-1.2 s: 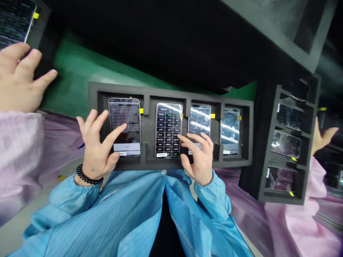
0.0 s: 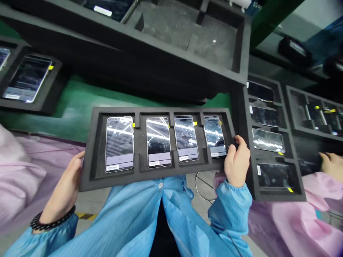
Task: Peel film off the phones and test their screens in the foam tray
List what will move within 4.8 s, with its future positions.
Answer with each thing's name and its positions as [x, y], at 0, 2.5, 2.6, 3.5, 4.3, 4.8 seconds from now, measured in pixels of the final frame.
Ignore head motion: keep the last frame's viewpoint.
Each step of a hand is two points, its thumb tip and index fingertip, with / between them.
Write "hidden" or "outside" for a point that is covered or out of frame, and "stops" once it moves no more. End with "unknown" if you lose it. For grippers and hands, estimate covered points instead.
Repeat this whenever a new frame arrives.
black foam tray with four phones: [161, 144] outside outside hidden outside outside
black foam tray with two phones: [155, 29] [155, 29] [155, 29] hidden [165, 109] [165, 141]
smartphone: [110, 7] [110, 7] [110, 7] hidden [127, 98] [147, 140]
smartphone: hidden outside outside hidden [46, 87] [106, 146]
clear screen film with yellow tab: [110, 7] [110, 7] [110, 7] hidden [127, 98] [147, 140]
clear screen film with yellow tab: hidden outside outside hidden [46, 87] [106, 146]
right hand: [233, 145]/[237, 135] [277, 84]/[284, 52] [279, 112]/[285, 89] [261, 90]/[255, 84] [251, 144]/[254, 126] [222, 158]/[235, 144]

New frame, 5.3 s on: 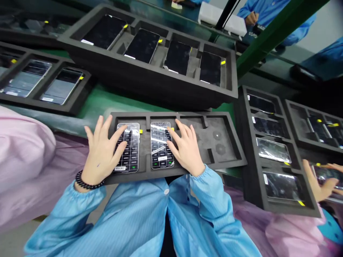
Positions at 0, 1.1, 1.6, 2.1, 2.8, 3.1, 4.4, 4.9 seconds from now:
left hand: [125, 141]/[129, 123] [105, 170]/[107, 145] [107, 158]/[109, 137] [104, 185]/[110, 161] [112, 184]/[113, 157] [110, 182]/[113, 156] [105, 187]/[105, 156] [107, 187]/[116, 161]
right hand: [168, 140]/[166, 129] [173, 154]/[170, 140] [173, 156]/[168, 146] [162, 171]/[157, 162] [160, 173]/[152, 157] [160, 173]/[153, 155] [162, 173]/[155, 153] [164, 170]/[157, 157]

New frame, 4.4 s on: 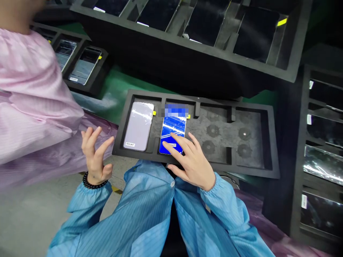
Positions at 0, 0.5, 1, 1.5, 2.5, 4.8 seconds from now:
smartphone: [173, 131] [173, 131] [173, 131] [173, 131] [180, 133] [192, 151]
clear screen film with yellow tab: [173, 131] [173, 131] [173, 131] [173, 131] [180, 133] [205, 150]
left hand: [111, 166]/[113, 138] [114, 167]/[125, 144] [126, 139]/[139, 119] [132, 140]/[144, 128] [173, 126]/[184, 121] [171, 138]/[185, 146]
right hand: [167, 165]/[162, 143] [170, 162]/[165, 148] [171, 155]/[166, 147] [179, 134]/[175, 127] [220, 147]/[209, 132] [225, 169]/[210, 171]

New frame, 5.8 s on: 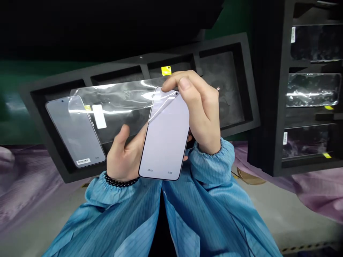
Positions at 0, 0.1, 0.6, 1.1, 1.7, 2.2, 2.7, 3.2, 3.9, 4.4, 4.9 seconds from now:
smartphone: [165, 134] [165, 135] [166, 132] [149, 120] [129, 107] stops
smartphone: [76, 131] [76, 131] [76, 131] [76, 131] [76, 131] [64, 147] [144, 141] [146, 140] [149, 140] [151, 143] [161, 147]
clear screen film with yellow tab: [121, 107] [124, 107] [126, 105] [128, 106] stops
clear screen film with yellow tab: [76, 131] [76, 131] [76, 131] [76, 131] [76, 131] [64, 147] [143, 142] [144, 140] [146, 139] [144, 147] [139, 151]
right hand: [167, 84]/[159, 92] [175, 80]/[161, 94] [194, 73]/[165, 97] [223, 79]/[178, 95] [220, 88]/[180, 100] [198, 90]/[175, 101] [163, 106]/[172, 118] [152, 150]/[165, 151] [153, 141]/[177, 148] [161, 131]/[139, 138] [162, 112]/[149, 114]

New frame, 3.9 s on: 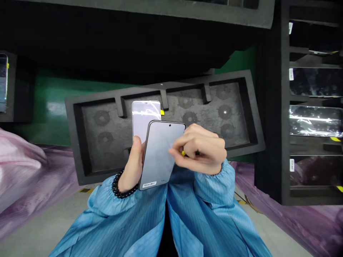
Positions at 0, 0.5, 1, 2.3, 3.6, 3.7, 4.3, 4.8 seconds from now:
smartphone: [161, 154] [161, 156] [170, 160] [161, 161] [165, 151] [165, 150] [164, 156] [129, 156]
clear screen film with yellow tab: [161, 154] [160, 160] [155, 163] [108, 192] [185, 192] [185, 174] [167, 166] [130, 157]
left hand: [141, 133]/[168, 133] [146, 132]/[164, 128] [161, 136]/[184, 140] [130, 136]/[164, 131] [137, 134]/[167, 127] [137, 135]/[167, 128] [138, 140]/[167, 130] [88, 148]/[124, 129]
right hand: [168, 156]/[187, 164] [174, 148]/[155, 153] [176, 133]/[166, 133] [186, 133]/[167, 114] [267, 182]/[247, 171] [197, 147]/[195, 143] [179, 137]/[173, 134] [194, 149]/[206, 128]

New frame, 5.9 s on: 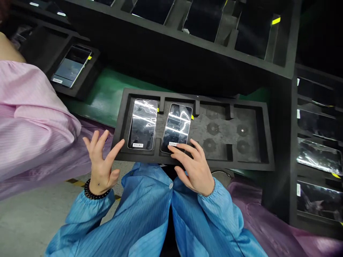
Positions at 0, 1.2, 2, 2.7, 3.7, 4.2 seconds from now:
left hand: [125, 162]/[126, 142] [122, 167]/[125, 142] [123, 168]/[129, 142] [122, 153]/[129, 122] [137, 149]/[145, 124] [131, 143]/[138, 119]
right hand: [175, 164]/[168, 158] [169, 169]/[163, 150] [168, 169]/[163, 150] [190, 161]/[177, 149] [200, 151]/[189, 147] [197, 149]/[187, 147]

